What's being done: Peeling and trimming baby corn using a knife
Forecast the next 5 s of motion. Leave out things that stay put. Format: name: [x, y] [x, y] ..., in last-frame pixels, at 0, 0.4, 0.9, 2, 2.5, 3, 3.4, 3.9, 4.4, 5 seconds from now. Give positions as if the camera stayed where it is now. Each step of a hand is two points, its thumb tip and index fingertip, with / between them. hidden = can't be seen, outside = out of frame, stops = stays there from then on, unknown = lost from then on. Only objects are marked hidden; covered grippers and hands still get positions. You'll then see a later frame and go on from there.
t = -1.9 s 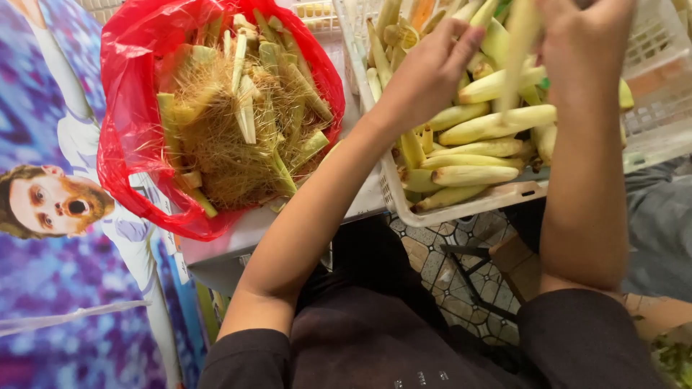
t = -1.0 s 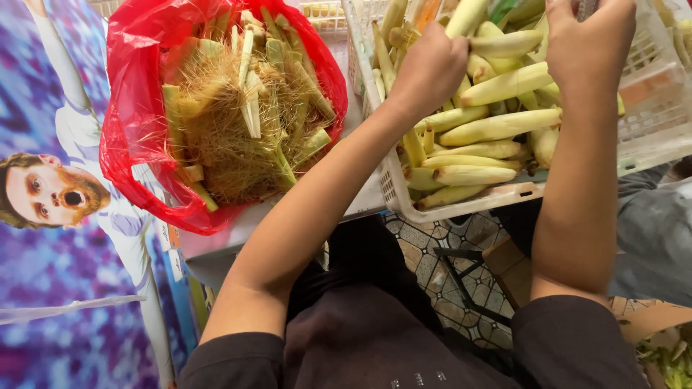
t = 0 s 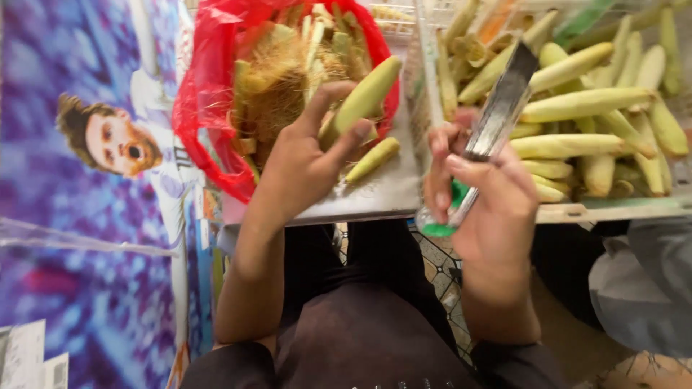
baby corn ear in green husk: [360, 103] [277, 138] [283, 147] [284, 155] [275, 160] [270, 158] [275, 159] [281, 162] stops
utility knife with green end: [487, 130] [375, 150] [355, 145] [328, 153] [329, 162] [336, 158] [339, 158] [333, 154] stops
left hand: [368, 128]/[365, 97] [273, 150]/[282, 133] [298, 147]/[296, 127] [304, 159]/[295, 133] [314, 165]/[289, 133] [301, 153]/[297, 130] [308, 158]/[295, 129] [311, 163]/[295, 133] [305, 165]/[293, 132] [311, 165]/[302, 133]
right hand: [455, 165]/[451, 126] [365, 159]/[350, 138] [355, 172]/[351, 147] [331, 159]/[319, 144] [338, 163]/[317, 128] [346, 158]/[323, 128] [349, 159]/[328, 128] [346, 160]/[325, 132] [343, 159]/[323, 132] [344, 155]/[320, 129]

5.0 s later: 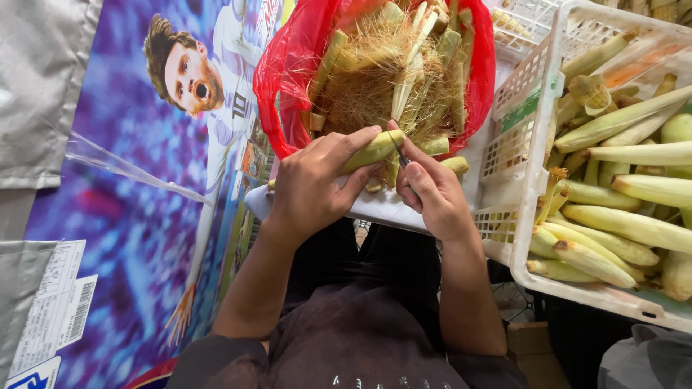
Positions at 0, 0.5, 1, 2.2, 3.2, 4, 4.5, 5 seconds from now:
baby corn ear in green husk: [348, 158] [350, 159] [340, 148] [349, 142] [350, 129] [350, 147] [350, 158] [350, 148]
utility knife with green end: [402, 158] [402, 158] [397, 148] [395, 146] [400, 137] [391, 147] [385, 157] [388, 144]
left hand: [376, 167]/[378, 132] [380, 166]/[382, 135] [370, 153]/[375, 126] [371, 153]/[370, 123] [381, 138]/[373, 104] [379, 153]/[370, 121] [373, 156]/[377, 141] [370, 159]/[365, 129]
right hand: [414, 165]/[394, 129] [409, 165]/[394, 125] [402, 155]/[389, 123] [402, 157]/[394, 125] [408, 148]/[397, 111] [394, 152]/[388, 119] [389, 166]/[381, 139] [390, 151]/[383, 127]

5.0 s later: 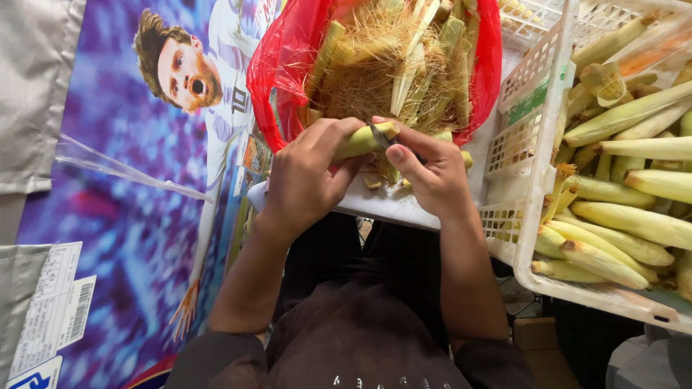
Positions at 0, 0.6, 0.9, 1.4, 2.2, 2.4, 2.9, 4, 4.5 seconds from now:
baby corn ear in green husk: [346, 146] [346, 130] [345, 139] [351, 138] [349, 140] [345, 140] [351, 132] [350, 136] [340, 122]
utility knife with green end: [386, 142] [389, 123] [385, 132] [390, 130] [387, 132] [385, 132] [384, 128] [382, 128] [386, 133]
left hand: [367, 157]/[361, 126] [364, 147]/[359, 113] [364, 148]/[370, 116] [372, 150]/[369, 116] [372, 150]/[372, 121] [365, 145]/[371, 129] [373, 144]/[360, 108] [368, 147]/[360, 114] [359, 131]/[343, 108]
right hand: [387, 149]/[380, 123] [394, 132]/[386, 109] [389, 136]/[381, 110] [396, 138]/[385, 111] [394, 138]/[384, 114] [393, 142]/[380, 119] [381, 132]/[372, 103] [389, 133]/[375, 117] [373, 150]/[377, 88]

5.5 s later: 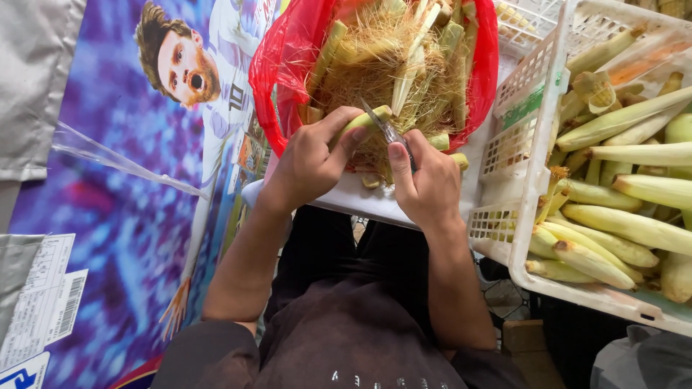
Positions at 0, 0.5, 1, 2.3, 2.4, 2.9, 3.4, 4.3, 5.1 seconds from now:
baby corn ear in green husk: [351, 128] [342, 126] [358, 119] [330, 125] [331, 124] [341, 120] [327, 123] [346, 131] [332, 112]
utility knife with green end: [391, 135] [382, 128] [401, 131] [386, 118] [387, 117] [393, 132] [404, 110] [408, 115] [410, 76]
left hand: [368, 130]/[373, 122] [362, 138]/[350, 108] [382, 130]/[378, 111] [371, 126]/[363, 96] [374, 126]/[366, 95] [373, 128]/[366, 97] [366, 132]/[360, 101] [378, 141]/[377, 107] [340, 125]/[339, 100]
right hand: [395, 148]/[400, 157] [387, 141]/[386, 145] [408, 142]/[396, 156] [386, 122]/[370, 90] [392, 121]/[376, 94] [397, 115]/[377, 97] [391, 107]/[376, 109] [403, 100]/[384, 126] [392, 81]/[391, 65]

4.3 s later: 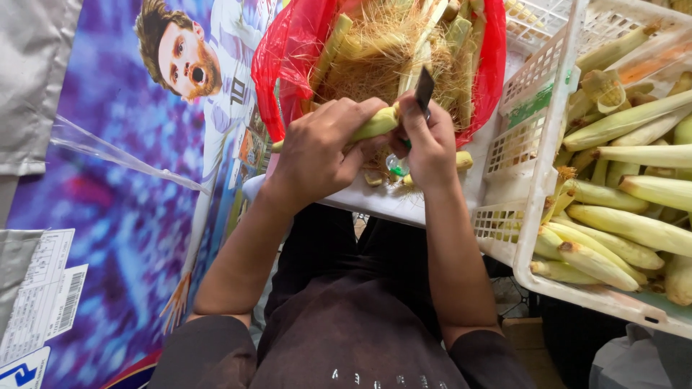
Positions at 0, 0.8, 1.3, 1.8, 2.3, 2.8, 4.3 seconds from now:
baby corn ear in green husk: [351, 129] [337, 109] [343, 109] [350, 122] [338, 104] [308, 148] [349, 185]
utility knife with green end: [415, 113] [418, 74] [405, 136] [411, 133] [429, 136] [400, 164] [467, 90]
red plastic bag of husks and silk: [379, 65] [379, 65] [379, 65] [379, 65] [379, 65] [379, 65] [372, 87]
short corn husk piece: [461, 162] [461, 162] [461, 162] [461, 162] [461, 162] [452, 162] [444, 77]
left hand: [384, 139]/[384, 104] [346, 122]/[344, 96] [353, 121]/[350, 86] [361, 137]/[360, 96] [343, 127]/[337, 89] [315, 168]/[298, 151] [354, 179]/[356, 175]
right hand: [411, 97]/[390, 124] [400, 78]/[399, 61] [387, 142]/[388, 134] [399, 142]/[398, 122] [408, 141]/[409, 133] [390, 180]/[405, 160] [443, 86]/[462, 93]

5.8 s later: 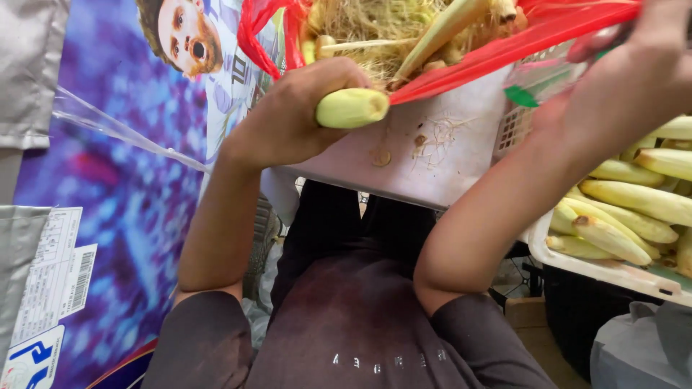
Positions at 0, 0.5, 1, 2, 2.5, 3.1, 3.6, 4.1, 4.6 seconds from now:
baby corn ear in green husk: [344, 108] [371, 97] [401, 167] hidden hidden [410, 77] [407, 89] [406, 87] [389, 98]
utility knife with green end: [578, 63] [550, 75] [524, 86] [441, 178] [374, 162] [383, 165] [383, 164] [392, 159] [475, 177]
red plastic bag of husks and silk: [400, 41] [408, 56] [403, 66] hidden hidden [432, 79] [428, 64] [430, 41] [420, 38]
left hand: [365, 116]/[370, 102] [369, 115]/[365, 103] [400, 145]/[402, 151] unknown

